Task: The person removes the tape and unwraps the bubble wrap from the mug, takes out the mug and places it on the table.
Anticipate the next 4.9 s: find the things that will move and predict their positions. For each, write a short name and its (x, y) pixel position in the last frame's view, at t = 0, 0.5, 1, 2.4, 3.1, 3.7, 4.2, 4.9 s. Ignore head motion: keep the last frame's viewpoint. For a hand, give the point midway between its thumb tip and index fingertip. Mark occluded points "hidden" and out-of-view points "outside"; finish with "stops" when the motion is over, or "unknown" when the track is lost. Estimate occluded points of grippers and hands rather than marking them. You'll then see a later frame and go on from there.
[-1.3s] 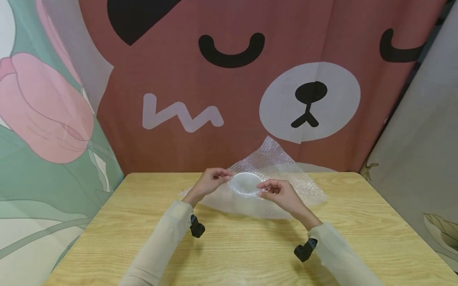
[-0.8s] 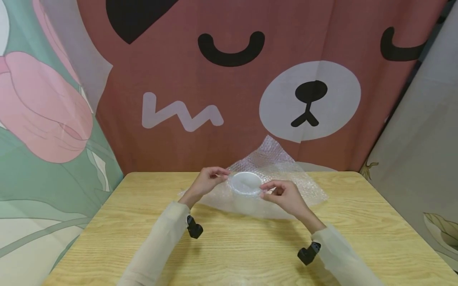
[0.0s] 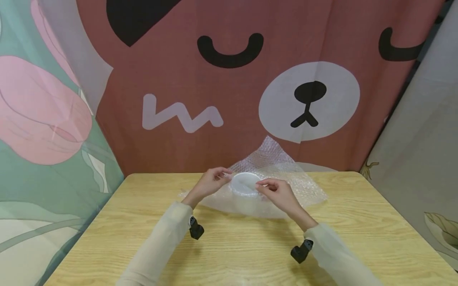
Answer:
left hand: (234, 176) (233, 178) (229, 177) (223, 180) (221, 187) (215, 199) (212, 212) (215, 225)
right hand: (258, 187) (257, 188) (259, 186) (261, 184) (260, 188) (258, 202) (257, 213) (257, 234)

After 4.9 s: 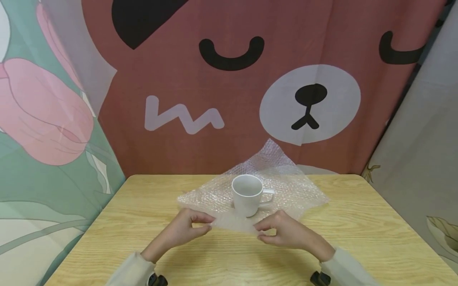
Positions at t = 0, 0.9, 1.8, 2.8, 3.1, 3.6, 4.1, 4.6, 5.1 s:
clear bubble wrap sheet: (253, 197) (250, 204) (248, 208) stops
left hand: (216, 227) (215, 231) (227, 232) unknown
right hand: (257, 236) (257, 240) (255, 237) (261, 222) (267, 206) (275, 188) (269, 189) (267, 192) (267, 194)

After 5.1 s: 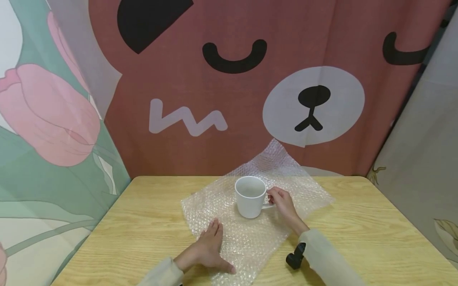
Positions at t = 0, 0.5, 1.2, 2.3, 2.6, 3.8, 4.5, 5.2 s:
white ceramic mug: (250, 198) (249, 198) (252, 197) (292, 195) (302, 195) (337, 192) (336, 198) (336, 199)
right hand: (270, 195) (270, 196) (273, 195) (318, 192) (329, 192) (367, 193) (363, 200) (359, 199)

